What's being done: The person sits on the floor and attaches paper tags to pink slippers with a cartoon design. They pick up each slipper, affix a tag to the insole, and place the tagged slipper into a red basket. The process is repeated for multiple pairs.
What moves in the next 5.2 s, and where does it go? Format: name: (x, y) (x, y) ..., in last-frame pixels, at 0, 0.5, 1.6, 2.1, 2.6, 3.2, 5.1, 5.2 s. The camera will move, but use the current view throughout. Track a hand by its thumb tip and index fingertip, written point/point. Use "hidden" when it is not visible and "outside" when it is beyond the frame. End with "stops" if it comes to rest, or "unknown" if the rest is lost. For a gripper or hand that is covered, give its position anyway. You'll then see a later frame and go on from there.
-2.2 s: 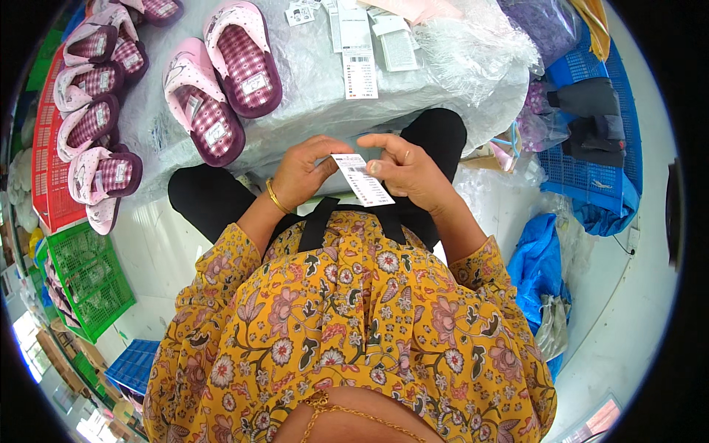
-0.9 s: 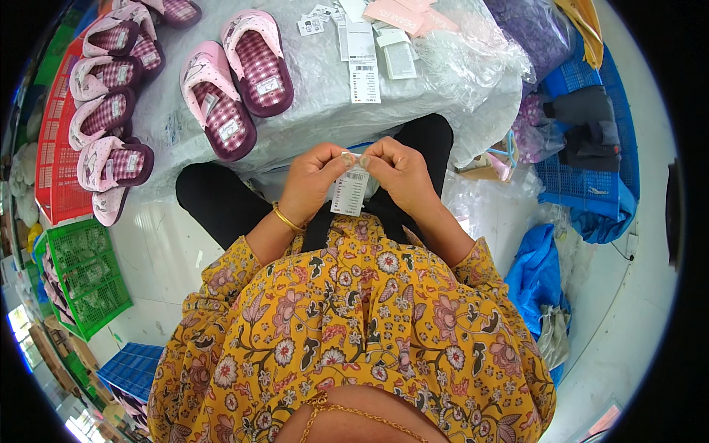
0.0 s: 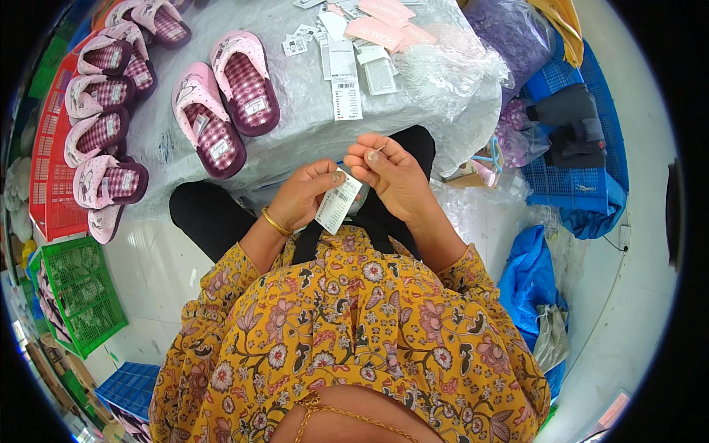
white barcode tag with string: (338, 202) (335, 177) (342, 193) (349, 188) (364, 176) (356, 179) (362, 171) (362, 171)
small white paper tag: hidden hidden hidden hidden hidden (326, 73) (353, 114) (354, 116)
left hand: (338, 175)/(343, 181) (329, 161)/(335, 159) (342, 180)/(343, 186) (346, 161)/(340, 163) (319, 60)/(309, 45) (325, 64)/(310, 69) (345, 126)/(337, 122) (346, 126)/(337, 123)
right hand: (372, 152)/(360, 139) (358, 168)/(357, 140) (344, 194)/(355, 185) (352, 173)/(353, 170) (358, 168)/(365, 167) (364, 167)/(371, 169) (364, 123)/(366, 108) (365, 123)/(366, 109)

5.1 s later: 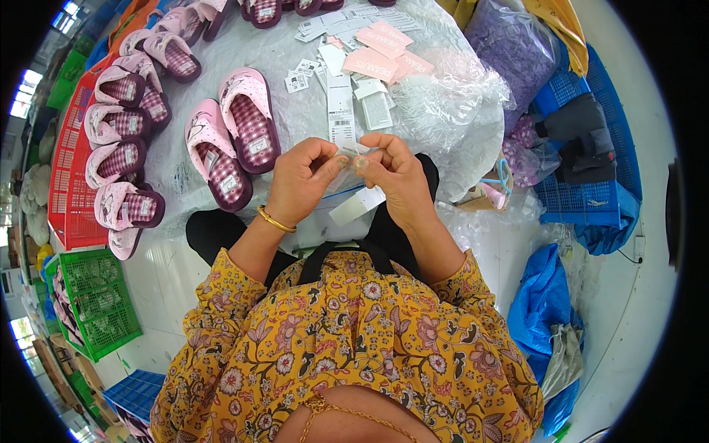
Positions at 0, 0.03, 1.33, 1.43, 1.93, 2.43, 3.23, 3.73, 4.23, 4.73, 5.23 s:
white barcode tag with string: (359, 205) (359, 205) (345, 203) (344, 203) (346, 200) (353, 213) (330, 201) (321, 189) (322, 192) (322, 194) (313, 201)
small white paper tag: (350, 151) (350, 152) (358, 184) (359, 185) (363, 189) (368, 193) (360, 192) (355, 191) (356, 194) (357, 194) (346, 204)
small square printed tag: hidden hidden (297, 80) (297, 80) (297, 80) (308, 93) (309, 90) (314, 107) (319, 111) (322, 116) (309, 164)
left hand: (343, 162)/(335, 158) (344, 162)/(336, 159) (355, 157)/(347, 149) (336, 118)/(327, 104) (291, 96)/(284, 85) (299, 106)/(309, 81) (312, 96)/(305, 96) (304, 108)/(304, 103) (306, 113)/(306, 106) (308, 122)/(308, 114) (306, 151)/(310, 147)
right hand: (359, 160)/(363, 144) (360, 160)/(363, 144) (365, 181)/(366, 175) (370, 182)/(370, 174) (367, 193)/(368, 187) (367, 169)/(365, 166) (341, 110)/(342, 107) (318, 122)/(327, 105) (318, 130)/(332, 103) (321, 135)/(333, 107) (316, 172)/(318, 158)

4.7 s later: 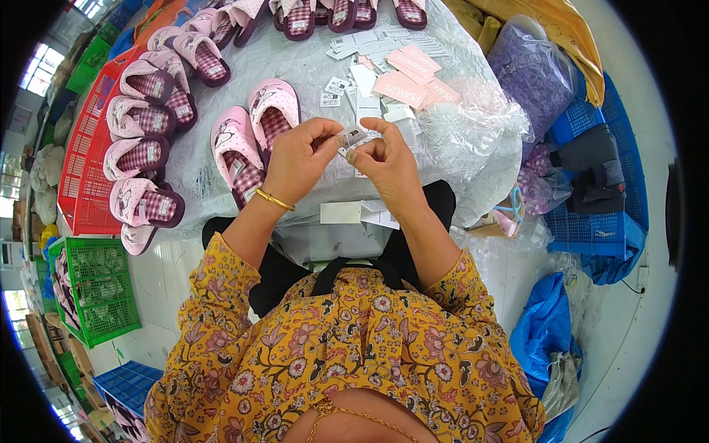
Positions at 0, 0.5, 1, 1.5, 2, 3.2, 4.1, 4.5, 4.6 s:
white barcode tag with string: (346, 213) (336, 219) (296, 229) (285, 222) (290, 221) (286, 220) (301, 225) stops
small white paper tag: (379, 216) (369, 225) (316, 227) (305, 214) (309, 215) (310, 209) hidden hidden hidden
small square printed tag: (352, 137) (336, 183) (329, 236) (327, 221) (325, 208) (324, 210) hidden hidden hidden
pink cartoon slipper with plaid insole: (237, 156) (237, 156) (237, 156) (246, 172) (252, 171) (246, 171) stops
left hand: (338, 141)/(338, 133) (334, 170)/(338, 167) (302, 183)/(304, 175) (268, 131)/(269, 129) (264, 137)/(271, 137) (261, 125)/(263, 121) (247, 163)/(263, 150) stops
right hand: (349, 156)/(362, 128) (342, 191)/(344, 178) (320, 196)/(322, 193) (281, 142)/(285, 141) (282, 154)/(290, 139) (273, 138)/(278, 132) (279, 170)/(275, 153) (281, 166)/(277, 152) (281, 165)/(276, 151)

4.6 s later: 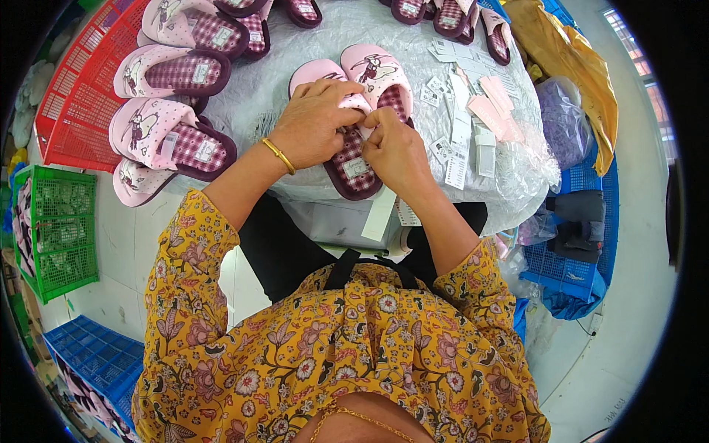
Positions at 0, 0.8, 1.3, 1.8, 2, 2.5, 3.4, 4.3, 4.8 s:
white barcode tag with string: (380, 215) (376, 214) (368, 208) (344, 197) (391, 199) (410, 158) (399, 157) (398, 169) (396, 169)
left hand: (335, 129)/(357, 121) (341, 134)/(354, 121) (342, 116)/(354, 108) (348, 104)/(353, 98) (352, 111)/(353, 104) (370, 109)/(368, 105) (376, 127)/(380, 121) (383, 138)/(386, 130) (385, 138)/(386, 132)
right hand: (371, 144)/(372, 128) (370, 133)/(366, 120) (374, 134)/(383, 120) (389, 201)/(399, 170) (404, 178)/(407, 163) (451, 158)/(456, 139) (415, 142)/(416, 138) (393, 139)/(400, 133) (393, 139)/(397, 134)

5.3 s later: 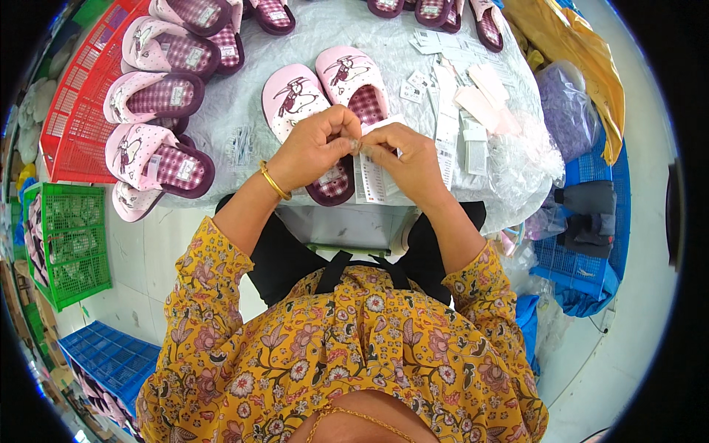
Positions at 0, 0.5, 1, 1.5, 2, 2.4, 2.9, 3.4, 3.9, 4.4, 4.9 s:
white barcode tag with string: (373, 175) (377, 178) (380, 168) outside outside hidden hidden hidden hidden hidden hidden
pink cartoon slipper with plaid insole: (307, 132) (307, 132) (307, 132) (324, 132) hidden hidden hidden hidden hidden hidden hidden
pink cartoon slipper with plaid insole: (193, 11) (193, 11) (193, 11) (193, 11) (193, 11) (193, 11) (189, 30) (313, 129) (311, 136) stops
pink cartoon slipper with plaid insole: hidden hidden hidden hidden hidden hidden outside (358, 94) (360, 109) stops
pink paper tag: hidden hidden hidden hidden hidden hidden hidden (491, 113) (491, 113) (489, 101) (552, 138)
left hand: (352, 147)/(356, 139) (350, 150)/(356, 144) (275, 125)/(271, 125) (270, 127)/(267, 123) (271, 130)/(268, 126) (274, 129)/(270, 126) (273, 124)/(268, 122) (239, 118)/(229, 107) (237, 114)/(229, 106) (236, 111)/(227, 106) (388, 91)/(381, 77)
right hand: (368, 149)/(367, 142) (364, 154)/(367, 148) (357, 132)/(369, 100) (352, 110)/(355, 86) outside outside (195, 3)/outside (323, 113)/(339, 74) (464, 112)/(480, 95) (464, 108)/(474, 90) (478, 121)/(503, 93)

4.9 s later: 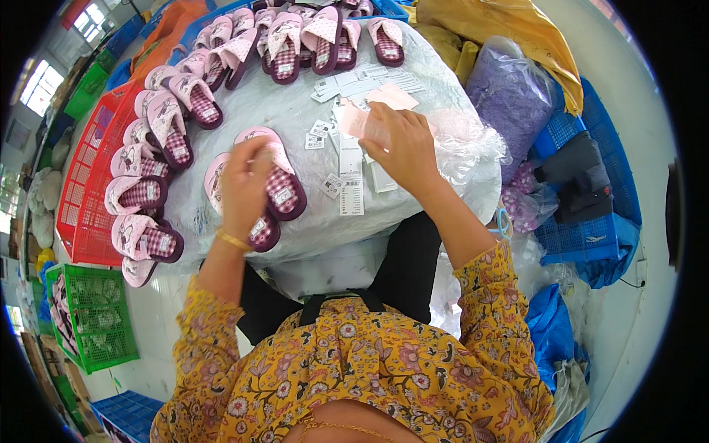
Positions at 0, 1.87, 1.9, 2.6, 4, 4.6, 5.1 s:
pink paper tag: (368, 127) (448, 160) (448, 160) (443, 215) (399, 257) (392, 258) (385, 257)
thin white string fastener: hidden hidden hidden (418, 248) (392, 229) (396, 236) (391, 225)
left hand: (268, 155)/(266, 145) (421, 130)/(423, 136) (422, 130)/(423, 136) (415, 189)/(415, 191) (382, 220)/(383, 217) (379, 240)/(383, 217) (344, 224)/(353, 214)
right hand: (367, 143)/(374, 106) (399, 223)/(406, 220) (393, 237)/(400, 235) (427, 206)/(434, 188) (401, 259)/(404, 245) (402, 234)/(400, 237) (390, 216)/(389, 221)

